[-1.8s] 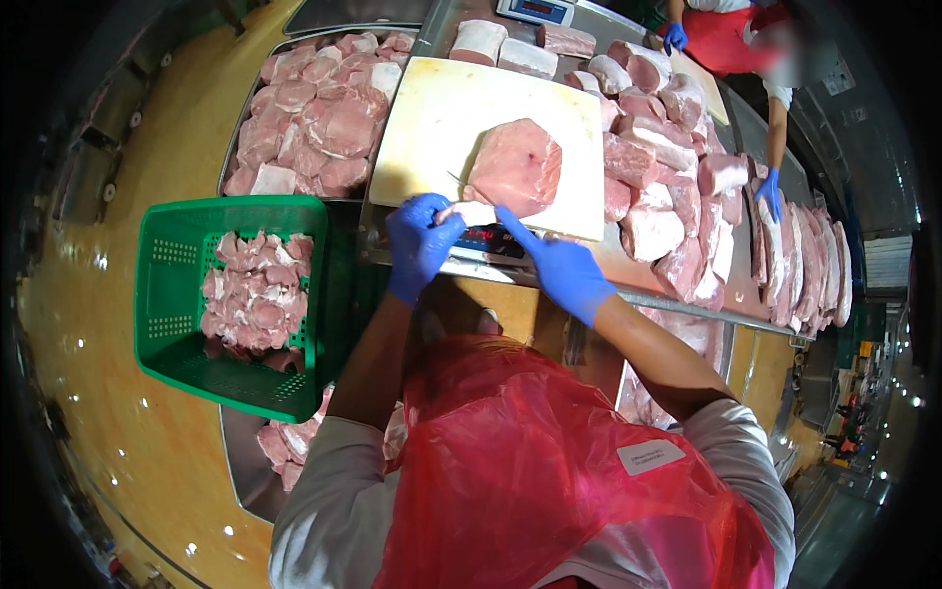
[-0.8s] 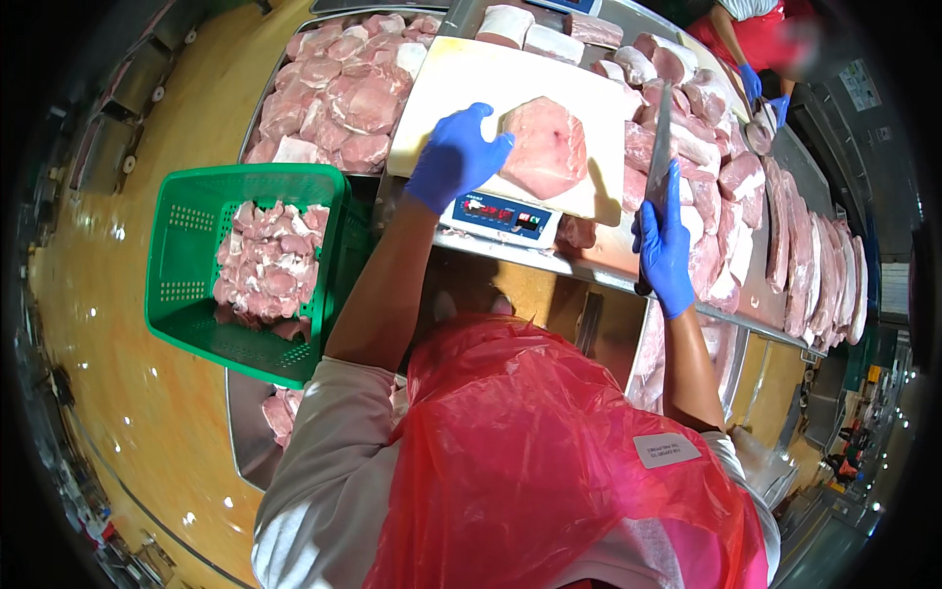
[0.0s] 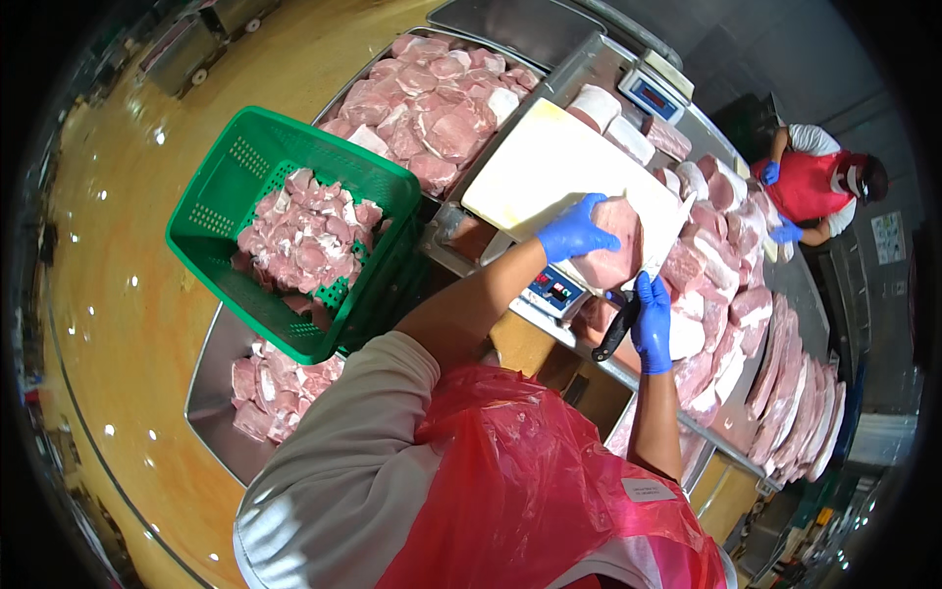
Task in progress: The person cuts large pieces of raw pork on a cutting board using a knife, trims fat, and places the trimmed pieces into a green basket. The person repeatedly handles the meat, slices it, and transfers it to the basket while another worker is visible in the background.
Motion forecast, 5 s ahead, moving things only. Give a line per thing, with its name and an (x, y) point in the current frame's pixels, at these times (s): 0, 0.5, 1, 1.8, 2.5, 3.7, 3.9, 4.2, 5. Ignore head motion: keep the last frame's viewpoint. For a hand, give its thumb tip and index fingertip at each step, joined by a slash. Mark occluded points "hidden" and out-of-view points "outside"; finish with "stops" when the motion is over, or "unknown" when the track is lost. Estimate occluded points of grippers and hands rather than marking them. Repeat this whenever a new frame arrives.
black-handled knife: (636, 292) (583, 259) (589, 277) (583, 254) (670, 260) (546, 206) (586, 251) (631, 273) (616, 267)
pork chunk with dark spot: (609, 243) (581, 197) (587, 213) (584, 203) (591, 204) (578, 193) (576, 197) stops
left hand: (612, 241)/(601, 196) (589, 163)/(595, 155) (582, 203)/(596, 200) (551, 266)/(557, 258) (585, 203)/(575, 175) (551, 238)/(549, 236) (547, 241)/(546, 242) (561, 249)/(557, 233) (531, 267)/(522, 270)
right hand: (643, 275)/(630, 271) (593, 295)/(600, 283) (600, 307)/(603, 296) (602, 289)/(600, 269) (659, 294)/(657, 300) (566, 235)/(573, 233) (602, 270)/(606, 265) (644, 295)/(650, 290) (634, 281)/(633, 274)

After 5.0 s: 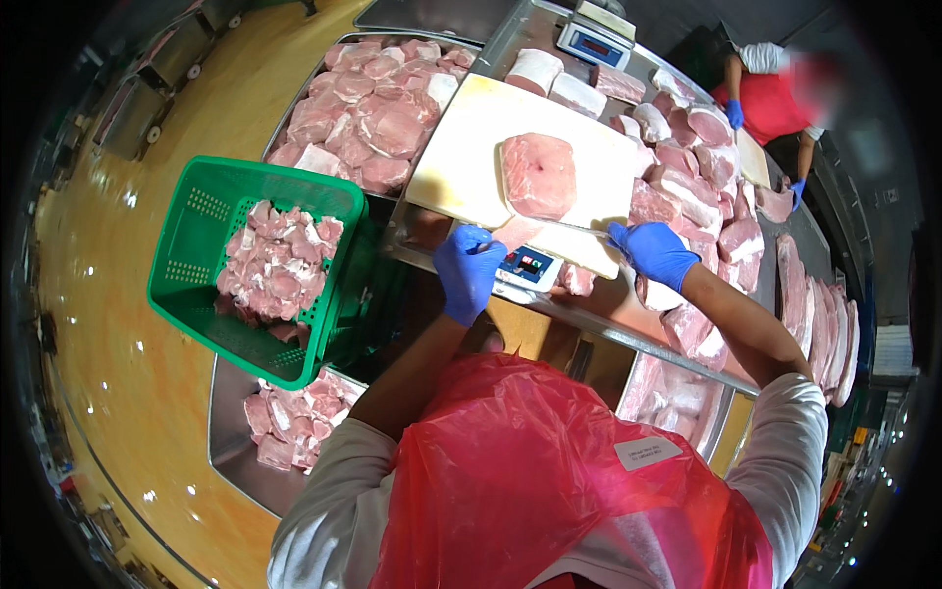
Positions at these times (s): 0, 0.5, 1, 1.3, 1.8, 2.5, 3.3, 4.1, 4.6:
black-handled knife: (589, 230) (583, 241) (625, 185) (573, 162) (629, 214) (661, 429) (658, 379) (642, 335) (622, 272)
pork chunk with dark spot: (537, 175) (537, 175) (537, 175) (519, 159) (340, 90) hidden hidden hidden hidden
pork chunk with fat stripes: (577, 278) (577, 278) (577, 278) (577, 278) (577, 278) (577, 278) (601, 277) (527, 173) (529, 165)
thin pork slice: (514, 233) (390, 241) hidden hidden hidden hidden hidden hidden hidden
left hand: (497, 246)/(487, 250) (341, 234)/(345, 234) (422, 114)/(427, 110) (524, 155)/(529, 158) (388, 96)/(405, 83) (588, 314)/(606, 274) (602, 288)/(587, 263) (512, 163)/(514, 144) (513, 200)/(514, 164)
right hand: (609, 241)/(608, 233) (601, 253)/(601, 248) (625, 177)/(608, 182) (571, 158)/(559, 165) (635, 209)/(617, 203) (665, 425)/(652, 419) (659, 376)/(644, 373) (653, 323)/(640, 328) (618, 274)/(609, 282)

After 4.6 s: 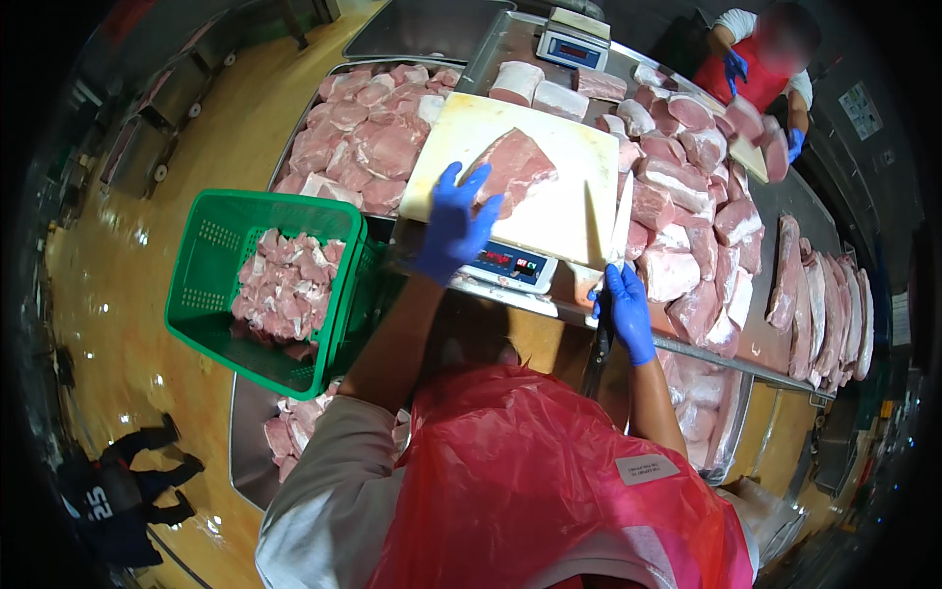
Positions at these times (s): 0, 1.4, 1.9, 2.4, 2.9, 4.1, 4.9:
black-handled knife: (615, 265) (547, 187) (499, 157) (570, 243) (536, 226) (535, 219) (570, 228)
pork chunk with fat stripes: (509, 171) (522, 163) (518, 154) (514, 162) (514, 162) (526, 174) (532, 182)
pork end trimming: hidden hidden (480, 160) (460, 189) hidden hidden hidden
left hand: (499, 206)/(496, 172) (509, 200)/(491, 153) (490, 172)/(479, 179) (449, 184)/(439, 178) (420, 209)/(413, 203) (489, 205)/(482, 191) (522, 231)/(515, 217)
right hand: (611, 267)/(603, 277) (541, 195)/(539, 198) (504, 175)/(512, 173) (595, 268)/(596, 259) (559, 251)/(557, 240) (550, 248)/(554, 244) (585, 268)/(593, 265)

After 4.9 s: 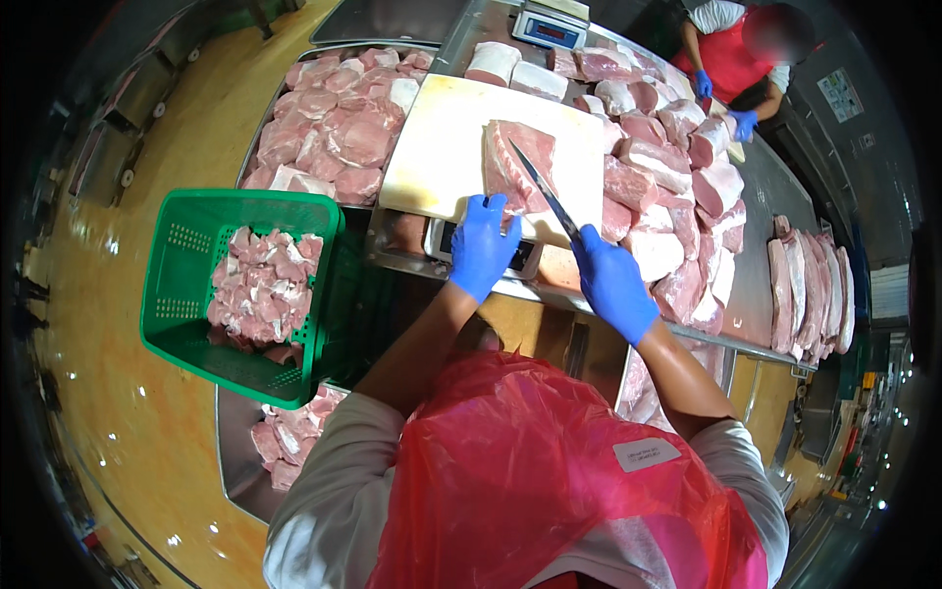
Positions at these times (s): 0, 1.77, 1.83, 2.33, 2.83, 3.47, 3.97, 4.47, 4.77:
black-handled knife: (559, 214) (510, 174) (495, 176) (551, 254) (467, 178) (515, 248) (564, 278) (601, 179) (563, 145)
pork chunk with fat stripes: (518, 166) (508, 159) (507, 158) (503, 164) stops
left hand: (508, 217)/(500, 203) (490, 203)/(480, 190) (483, 198)/(475, 190) (449, 198)/(445, 195) (465, 209)/(463, 199) (455, 234)/(451, 227) (273, 194)/(274, 193) (415, 127)/(428, 89) (456, 172)/(464, 152)
right hand: (576, 254)/(584, 250) (520, 199)/(527, 200) (511, 200)/(518, 199) (580, 283)/(578, 270) (481, 221)/(486, 210) (540, 289)/(540, 272) (595, 305)/(590, 290) (595, 177)/(587, 179) (555, 139)/(551, 148)

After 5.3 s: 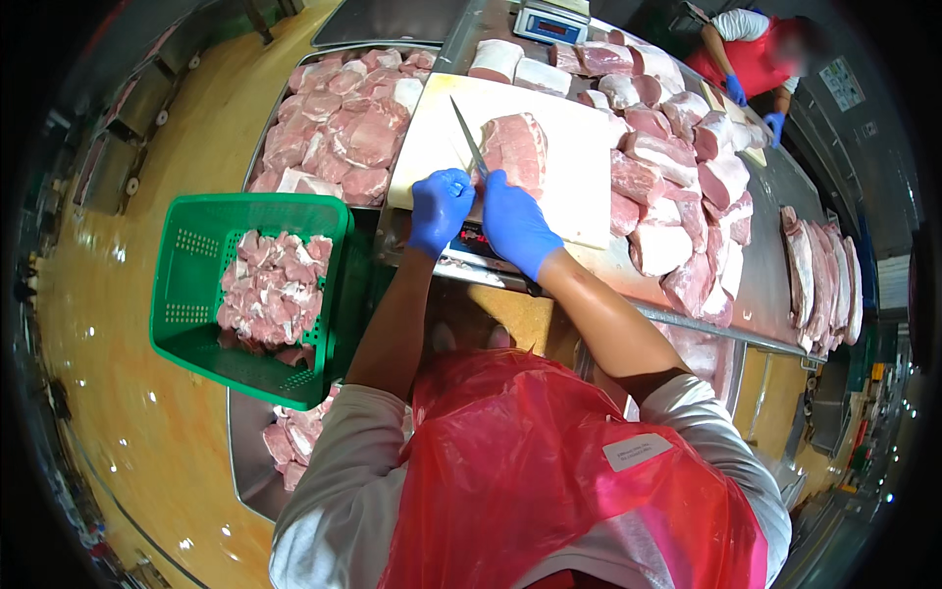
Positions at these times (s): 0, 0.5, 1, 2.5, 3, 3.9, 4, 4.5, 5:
black-handled knife: (481, 166) (576, 249) (575, 244) (695, 264) (672, 399) (672, 357) (693, 339) (600, 224) (607, 245)
pork chunk with fat stripes: (514, 152) (533, 171) (533, 171) hidden hidden hidden hidden hidden hidden
large fat-backed pork chunk: (661, 249) (661, 249) (661, 249) (661, 249) (657, 246) (656, 284) (671, 283) (539, 175) (508, 143)
left hand: (469, 185)/(465, 184) (451, 192)/(447, 190) (519, 241)/(521, 234) (444, 87)/(439, 82) (636, 285)/(646, 240) (653, 268)/(657, 271) (658, 265)/(671, 271) (535, 139)/(533, 140) (488, 193)/(481, 161)
right hand: (489, 202)/(496, 190) (606, 281)/(604, 267) (591, 265)/(593, 251) (695, 263)/(681, 255) (670, 399)/(659, 394) (671, 358)/(664, 348) (691, 339)/(682, 329) (604, 223)/(587, 215) (598, 256)/(600, 256)

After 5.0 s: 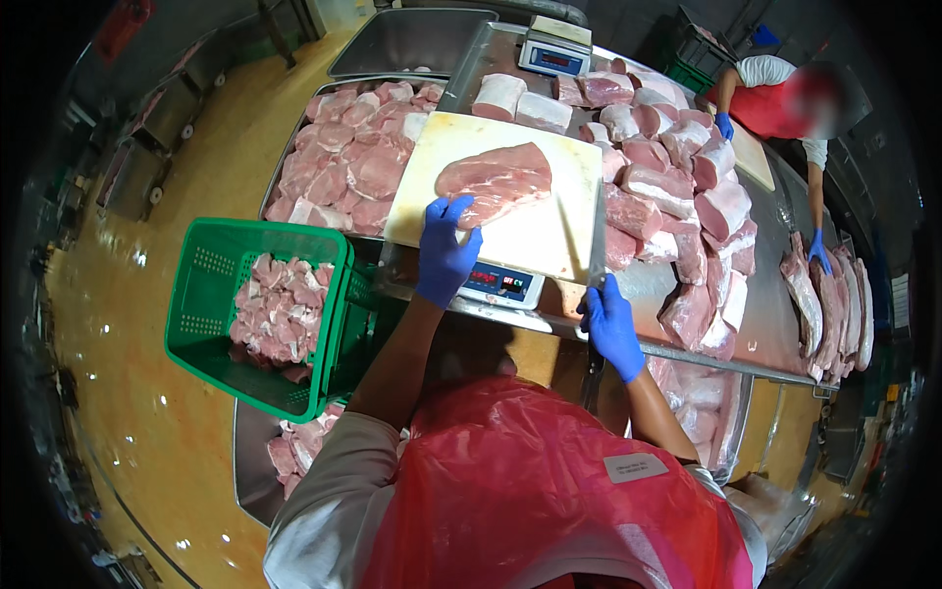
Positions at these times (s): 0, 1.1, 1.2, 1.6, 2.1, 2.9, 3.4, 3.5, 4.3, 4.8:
black-handled knife: (596, 280) (483, 218) (465, 207) (571, 276) (514, 238) (565, 256) (566, 213) (537, 236) (533, 279) (555, 307)
large fat-backed pork chunk: (495, 181) (490, 180) (492, 183) (492, 183) (503, 190) (505, 196) (511, 200) (517, 200) stops
pork corner trimming: hidden (461, 225) (459, 232) (298, 247) hidden hidden hidden hidden hidden hidden
small pork trimming: hidden hidden hidden hidden hidden hidden hidden hidden (466, 238) (339, 245)
left hand: (477, 230)/(469, 199) (466, 236)/(460, 221) (467, 241)/(459, 228) (318, 252)/(308, 247) (472, 226)/(473, 209) (306, 255)/(302, 249) (481, 241)/(476, 220) (487, 248)/(479, 231) (462, 239)/(453, 229) (350, 246)/(343, 239)
right hand: (586, 291)/(589, 291) (507, 249)/(510, 237) (494, 238)/(495, 227) (596, 309)/(597, 295) (518, 265)/(526, 261) (576, 295)/(579, 285) (553, 236)/(557, 237) (537, 266)/(543, 259) (556, 320)/(560, 308) (585, 339)/(583, 329)

